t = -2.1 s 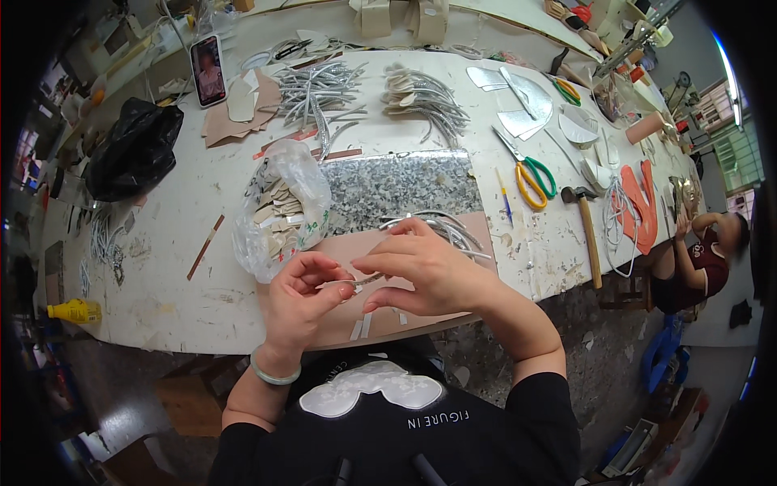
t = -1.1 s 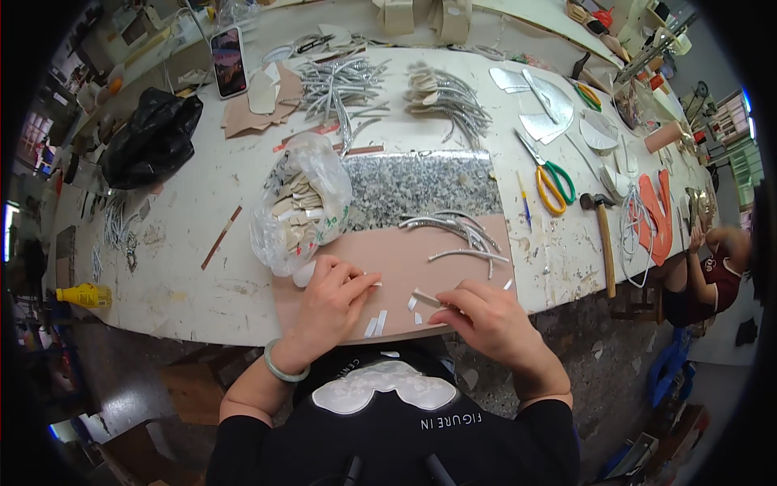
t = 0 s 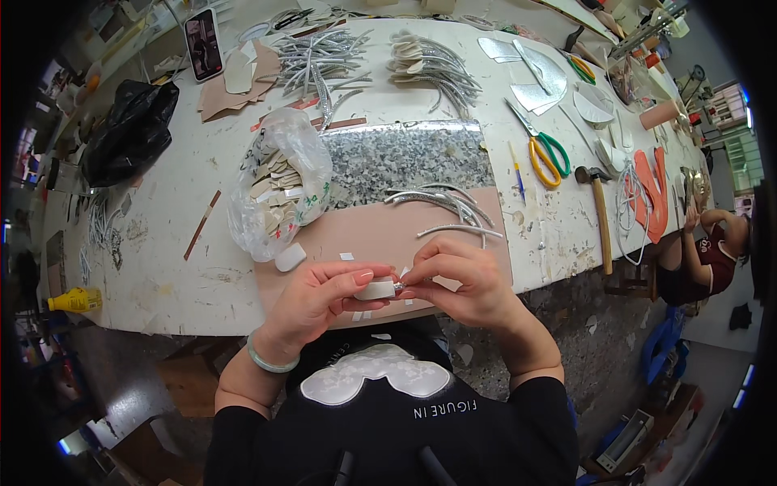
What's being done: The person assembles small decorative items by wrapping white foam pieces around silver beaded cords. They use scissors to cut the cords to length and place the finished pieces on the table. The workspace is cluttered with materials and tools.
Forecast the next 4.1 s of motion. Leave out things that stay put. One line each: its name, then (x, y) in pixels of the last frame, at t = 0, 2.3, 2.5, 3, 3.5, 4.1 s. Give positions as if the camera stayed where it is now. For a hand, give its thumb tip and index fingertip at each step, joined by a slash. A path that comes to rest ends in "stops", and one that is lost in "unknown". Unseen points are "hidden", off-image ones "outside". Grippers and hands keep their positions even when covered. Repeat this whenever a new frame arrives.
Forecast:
small stack of white foam pieces: (290, 258) (290, 258) (290, 257) (297, 255) (318, 272) (318, 272)
silver beaded cord: hidden hidden hidden (431, 198) (420, 211) (393, 263)
left hand: (362, 272)/(388, 268) outside/(93, 441) (288, 272)/(285, 249) (300, 269)/(292, 250) (289, 227)/(282, 205) (291, 213)/(282, 208)
right hand: (410, 295)/(409, 282) (455, 59)/(459, 45) (445, 146)/(447, 131) (439, 209)/(438, 194) (440, 212)/(428, 202) (390, 275)/(383, 258)

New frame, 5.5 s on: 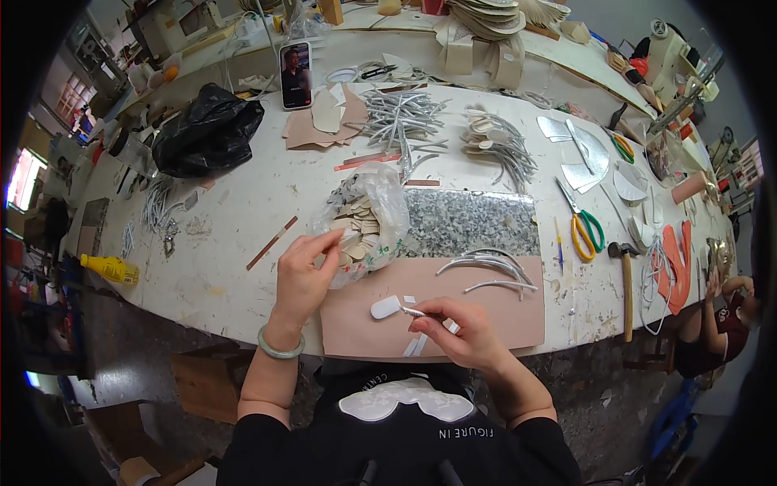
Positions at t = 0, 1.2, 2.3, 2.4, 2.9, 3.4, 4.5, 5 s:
silver beaded cord: (427, 316) (431, 330) (462, 335) (461, 333) (441, 312) (430, 325) (425, 335) (440, 331)
beige oval tab: (346, 233) (397, 286) (427, 309) (420, 319) (414, 317) (417, 326) (410, 331) (419, 330)
left hand: (335, 250)/(339, 230) (390, 297)/(398, 291) (412, 313)/(415, 300) (419, 319)/(422, 294) (406, 321)/(415, 308) (412, 327)/(421, 306) (404, 321)/(415, 296) (381, 317)/(382, 296)
right hand: (417, 324)/(413, 311) (424, 300)/(410, 284) (443, 327)/(442, 313) (441, 329)/(438, 312) (445, 323)/(443, 305) (440, 328)/(440, 318) (423, 342)/(432, 337) (435, 341)/(445, 330)

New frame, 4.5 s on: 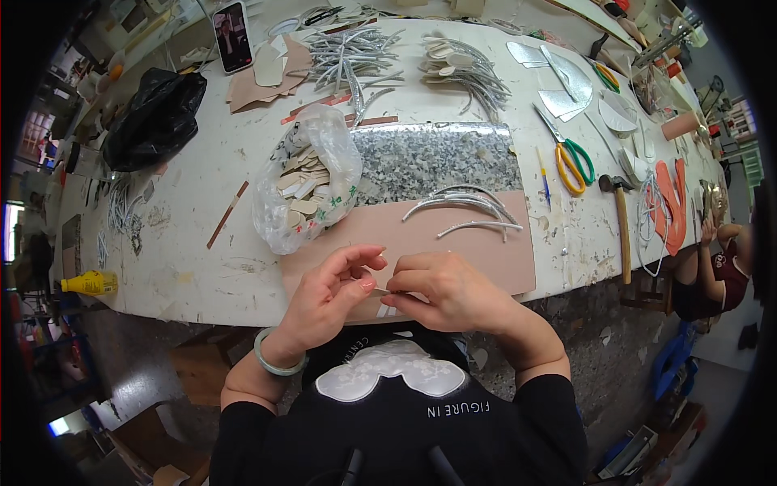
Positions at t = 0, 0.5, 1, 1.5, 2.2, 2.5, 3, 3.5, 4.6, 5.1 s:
small stack of white foam pieces: hidden (352, 262) (356, 265) (369, 261) (380, 244) (380, 244) (380, 244) (380, 244) (380, 244) (380, 254)
silver beaded cord: (395, 294) (411, 288) (381, 260) (401, 246) (401, 283) (389, 281) (386, 274) (385, 273) (437, 187) hidden
beige oval tab: (378, 292) (387, 289) (358, 245) (377, 223) (369, 281) (360, 289) (359, 278) (359, 277) (400, 184) hidden
white foam piece: hidden hidden hidden (362, 273) (347, 262) (364, 271) (358, 271) (359, 273) (400, 182) hidden
left hand: (368, 281)/(378, 250) (348, 276)/(346, 253) (351, 276)/(352, 268) (349, 280)/(350, 270) (338, 263)/(347, 243) (349, 266)/(370, 255) (357, 276)/(370, 255) (360, 277)/(371, 258) (365, 251)/(366, 222) (376, 265)/(380, 239)
right hand: (393, 302)/(404, 295) (406, 300)/(416, 286) (372, 273)/(368, 249) (379, 254)/(378, 247) (403, 292)/(389, 267) (396, 288)/(394, 275) (394, 280)/(393, 267) (391, 278)/(392, 266) (446, 180)/(442, 174) (451, 157)/(451, 146)

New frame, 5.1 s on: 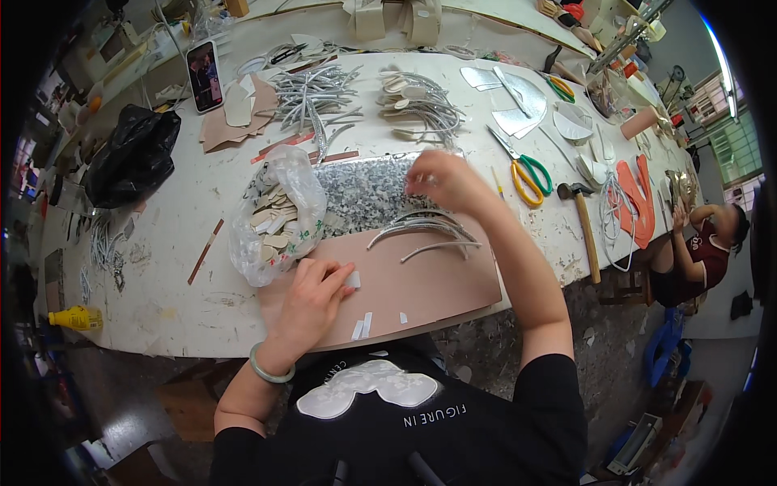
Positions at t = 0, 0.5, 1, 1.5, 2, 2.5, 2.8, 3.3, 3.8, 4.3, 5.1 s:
silver beaded cord: hidden (384, 235) (364, 295) (396, 300) (408, 309) (373, 309) (376, 309) (418, 308) (420, 335) (417, 263) (383, 297)
beige oval tab: hidden hidden hidden hidden hidden (347, 270) (343, 282) (362, 301) (381, 314) (357, 289) (363, 303)
left hand: (348, 291)/(351, 266) (356, 286)/(351, 254) (346, 297)/(345, 279) (340, 291)/(335, 274) (277, 221)/(276, 208) (332, 280)/(344, 274) (340, 294)/(347, 285) (347, 308)/(349, 304) (359, 309)/(363, 312) (352, 302)/(353, 281) (356, 307)/(362, 292)
right hand: (412, 185)/(412, 174) (393, 242)/(391, 231) (368, 292)/(356, 277) (400, 287)/(388, 275) (397, 300)/(389, 282) (377, 286)/(352, 267) (372, 298)/(351, 274) (385, 299)/(377, 291) (394, 310)/(394, 302) (405, 300)/(407, 246) (388, 300)/(390, 296)

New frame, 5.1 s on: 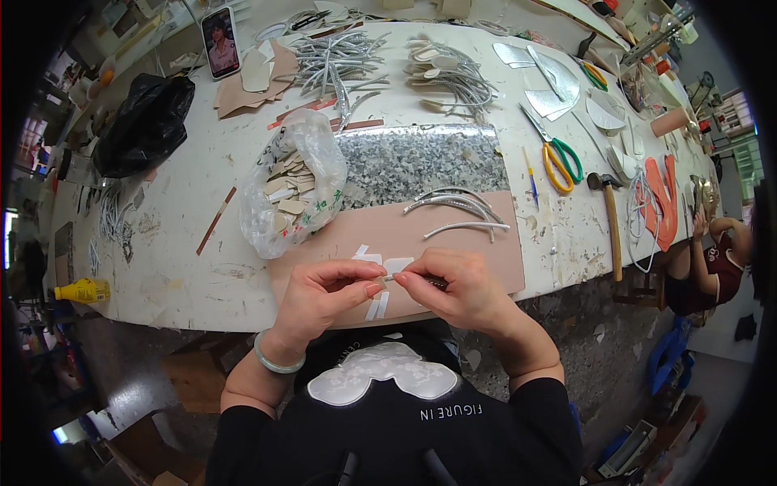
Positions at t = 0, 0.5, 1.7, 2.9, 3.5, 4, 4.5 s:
silver beaded cord: (401, 278) (401, 281) (434, 299) (420, 289) (412, 290) (412, 282) (447, 120)
beige oval tab: (379, 283) (380, 284) (406, 293) (390, 298) (387, 291) (387, 283) (414, 121)
white foam piece: (398, 265) (398, 265) (398, 265) (390, 292) (388, 288) (388, 280) (414, 120)
left hand: (370, 288)/(378, 272) (372, 289)/(379, 273) (380, 264)/(381, 236) (382, 283)/(407, 272) (390, 294)/(407, 273) (384, 285)/(400, 261) (343, 251)/(338, 211)
right hand: (406, 282)/(409, 278) (403, 285)/(409, 282) (427, 304)/(429, 300) (425, 295)/(425, 285) (416, 290)/(418, 283) (417, 287)/(418, 277) (445, 129)/(442, 123)

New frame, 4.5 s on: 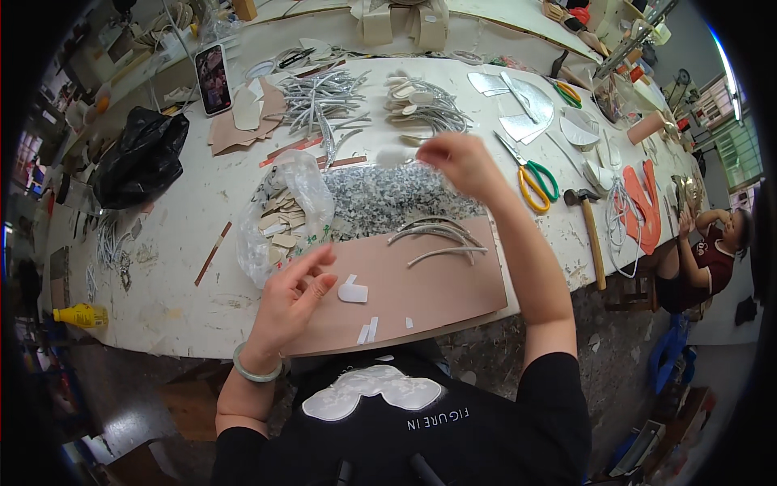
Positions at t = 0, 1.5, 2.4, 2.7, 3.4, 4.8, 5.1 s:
silver beaded cord: (446, 252) (416, 257) (382, 291) (382, 307) (433, 287) (361, 293) (364, 298)
beige oval tab: hidden hidden (343, 277) (341, 278) (341, 284) (340, 303) (347, 305)
left hand: (334, 280)/(328, 244) (290, 246)/(287, 230) (335, 284)/(349, 277) (334, 289)/(345, 281) (321, 292)/(327, 295) (329, 304)/(330, 286) (337, 307)/(336, 291)
right hand: (424, 163)/(421, 157) (423, 255)/(417, 245) (385, 280)/(355, 269) (379, 295)/(351, 277) (401, 283)/(395, 290) (372, 304)/(357, 281) (374, 308)/(364, 291)

